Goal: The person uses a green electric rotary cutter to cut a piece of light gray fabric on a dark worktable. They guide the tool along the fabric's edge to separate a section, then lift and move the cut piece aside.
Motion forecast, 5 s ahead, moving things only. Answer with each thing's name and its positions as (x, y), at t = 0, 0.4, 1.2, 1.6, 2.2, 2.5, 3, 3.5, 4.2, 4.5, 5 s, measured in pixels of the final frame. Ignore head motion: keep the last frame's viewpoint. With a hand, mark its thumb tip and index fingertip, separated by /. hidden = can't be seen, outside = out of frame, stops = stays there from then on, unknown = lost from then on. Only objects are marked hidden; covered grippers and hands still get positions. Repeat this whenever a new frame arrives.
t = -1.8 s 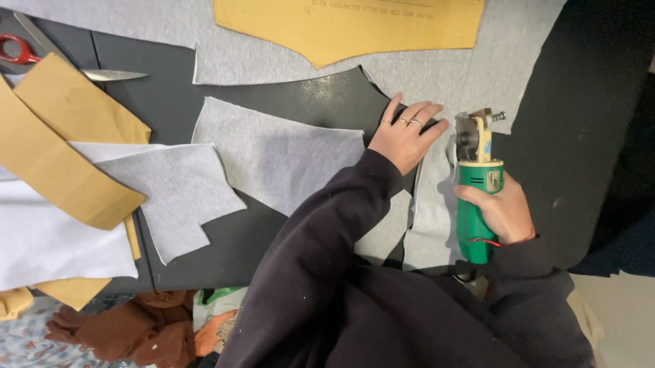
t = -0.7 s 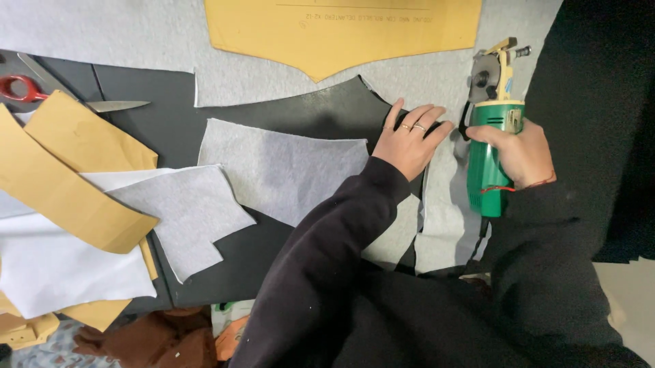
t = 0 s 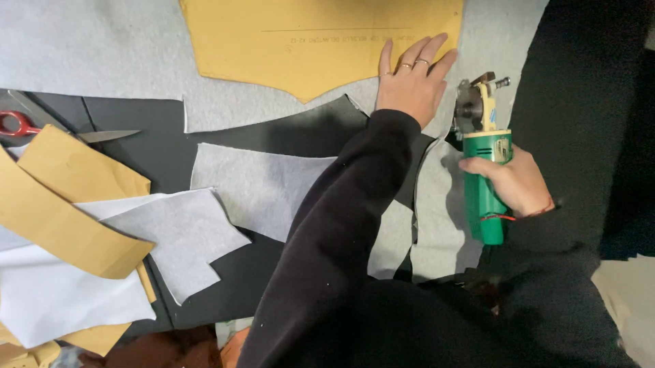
green electric rotary cutter: (484, 164) (486, 149) (495, 105) (502, 92) (513, 58) (516, 34) outside (557, 31) (544, 270) (529, 292) (511, 317)
rectangular gray fabric piece: hidden hidden hidden hidden hidden (562, 111) (562, 111) (562, 111) (534, 196) (528, 252) (518, 263)
left hand: (441, 83)/(451, 51) (446, 85)/(452, 43) (446, 83)/(454, 40) (449, 82)/(459, 38) (452, 76)/(463, 32) (452, 74)/(463, 30) (455, 70)/(466, 26) (450, 92)/(465, 53) (484, 216)/(488, 176) (471, 275)/(478, 257) (462, 267)/(477, 255)
right hand: (466, 164)/(474, 159) (468, 150)/(474, 144) (475, 106)/(480, 107) (483, 92)/(488, 92) (496, 47)/(497, 58) (502, 21)/(500, 31) outside (527, 42)/(547, 18) (521, 275)/(534, 266) (515, 297)/(521, 287) (494, 320)/(502, 306)

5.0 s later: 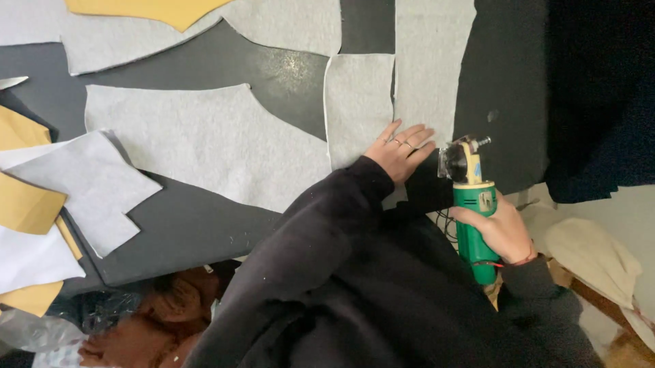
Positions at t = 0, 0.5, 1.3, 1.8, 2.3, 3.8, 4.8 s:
green electric rotary cutter: (474, 208) (476, 191) (474, 157) (473, 135) (475, 116) (489, 49) (496, 6)
right hand: (454, 212)/(465, 201) (457, 196)/(464, 186) (455, 159)/(460, 156) (453, 138)/(457, 135) (458, 119)/(459, 117) (469, 52)/(472, 56) (477, 5)/(480, 12)

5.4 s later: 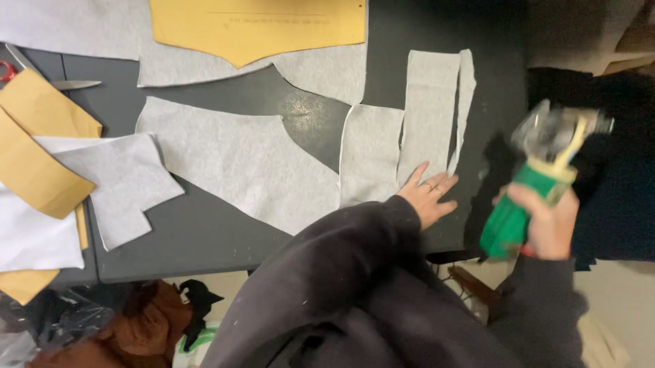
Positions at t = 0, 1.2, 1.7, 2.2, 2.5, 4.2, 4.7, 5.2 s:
green electric rotary cutter: (539, 182) hidden hidden hidden (382, 336) hidden (541, 211) (498, 243)
rectangular gray fabric piece: (430, 114) (430, 114) (410, 131) (378, 156) (260, 203) (144, 194) stops
thin gray fabric strip: (464, 107) outside hidden hidden hidden hidden hidden hidden
gray trouser-shaped fabric panel: (248, 158) (248, 158) (248, 158) (248, 158) (277, 232) (182, 162) stops
yellow trouser pattern template: (256, 25) (256, 25) (256, 25) (256, 25) (256, 25) (214, 78) (60, 195) (60, 195)
irregular gray fabric scrap: (370, 153) (370, 153) (370, 153) (370, 153) (370, 153) (370, 153) (370, 153) (406, 209)
left hand: (439, 211)/(452, 200) (180, 347)/(197, 346) (162, 334)/(158, 332) (265, 252)/(265, 234) (243, 243)/(248, 230) (122, 141)/(103, 136) (193, 229)/(184, 212) (399, 195)/(386, 171)

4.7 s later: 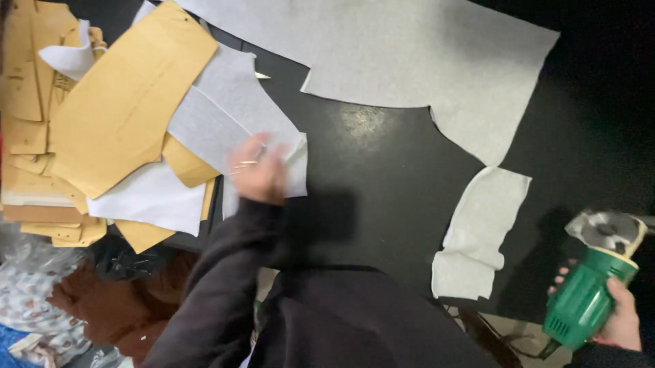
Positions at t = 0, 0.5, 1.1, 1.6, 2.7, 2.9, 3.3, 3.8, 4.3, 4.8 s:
green electric rotary cutter: (594, 278) (547, 292) (558, 269) (539, 198) (523, 182) (522, 179) (571, 227) (573, 298) (537, 299) (533, 262)
large gray fabric sheet: (409, 56) (409, 56) (409, 56) (409, 56) (409, 56) (409, 56) (409, 56) (441, 75) (443, 132) (438, 139)
irregular gray fabric scrap: (479, 233) (478, 231) (468, 223) (469, 226) (468, 226) (467, 232) (312, 173) (314, 190) stops
left hand: (275, 171)/(278, 151) (469, 215)/(464, 187) (458, 209)/(447, 203) (459, 218)/(446, 212) (460, 228)/(453, 220) (453, 232)/(448, 223) (361, 169)/(352, 159) (508, 183)/(504, 164) (449, 254)/(448, 252) (450, 257)/(448, 253)
right hand: (601, 278)/(577, 264) (541, 292)/(532, 280) (550, 275)/(542, 261) (557, 229)/(564, 198) (531, 209)/(532, 181) (531, 207)/(530, 177) (560, 248)/(566, 221) (562, 311)/(571, 288) (531, 317)/(539, 292) (539, 290)/(538, 259)

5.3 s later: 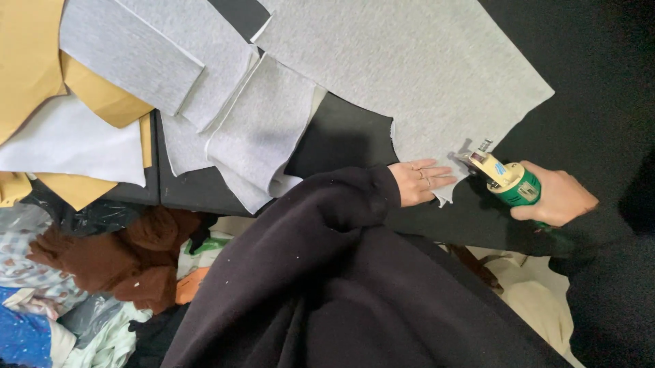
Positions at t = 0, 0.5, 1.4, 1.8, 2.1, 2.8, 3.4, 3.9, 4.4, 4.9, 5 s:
green electric rotary cutter: (509, 181) (486, 162) (439, 131) (417, 119) (398, 111) (435, 175) (439, 175) (444, 146) (434, 104) (418, 68) (422, 63)
irregular gray fabric scrap: (264, 130) (264, 130) (264, 130) (264, 130) (264, 130) (292, 142) (298, 136) stops
left hand: (424, 195)/(422, 192) (423, 195)/(424, 191) (421, 198)/(428, 192) (418, 197)/(426, 191) (417, 196)/(425, 190) (351, 161)/(356, 152) (372, 133)/(385, 115) (375, 133)/(387, 117) (377, 132)/(387, 115) (372, 137)/(383, 119) (357, 128)/(367, 106)
right hand: (511, 213)/(514, 176) (490, 195)/(492, 158) (447, 164)/(449, 127) (427, 153)/(428, 115) (408, 143)/(411, 108) (421, 198)/(433, 165) (427, 189)/(438, 156) (433, 167)/(444, 134) (425, 133)/(435, 101) (412, 98)/(424, 70) (411, 96)/(425, 67)

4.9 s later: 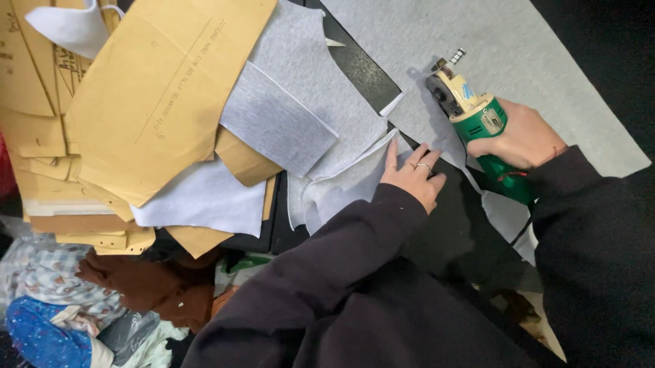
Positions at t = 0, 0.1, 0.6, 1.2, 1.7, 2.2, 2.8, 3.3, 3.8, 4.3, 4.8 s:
green electric rotary cutter: (477, 122) (482, 118) (444, 148) (439, 126) (470, 97) (482, 93) (456, 144) (477, 107) (499, 85) (470, 113) (493, 84)
left hand: (434, 186)/(443, 168) (421, 178)/(429, 156) (446, 53)/(480, 16) (432, 84)/(471, 19) (432, 82)/(475, 17) (480, 20)/(494, 13) (486, 15)/outside (470, 49)/outside (469, 53)/outside (468, 50)/outside (464, 53)/outside
right hand: (473, 150)/(481, 122) (473, 148)/(483, 120) (429, 140)/(432, 142) (432, 116)/(430, 123) (464, 85)/(457, 95) (473, 80)/(468, 91) (442, 138)/(446, 140) (469, 95)/(465, 103) (490, 71)/(483, 84) (463, 99)/(459, 107) (486, 71)/(479, 84)

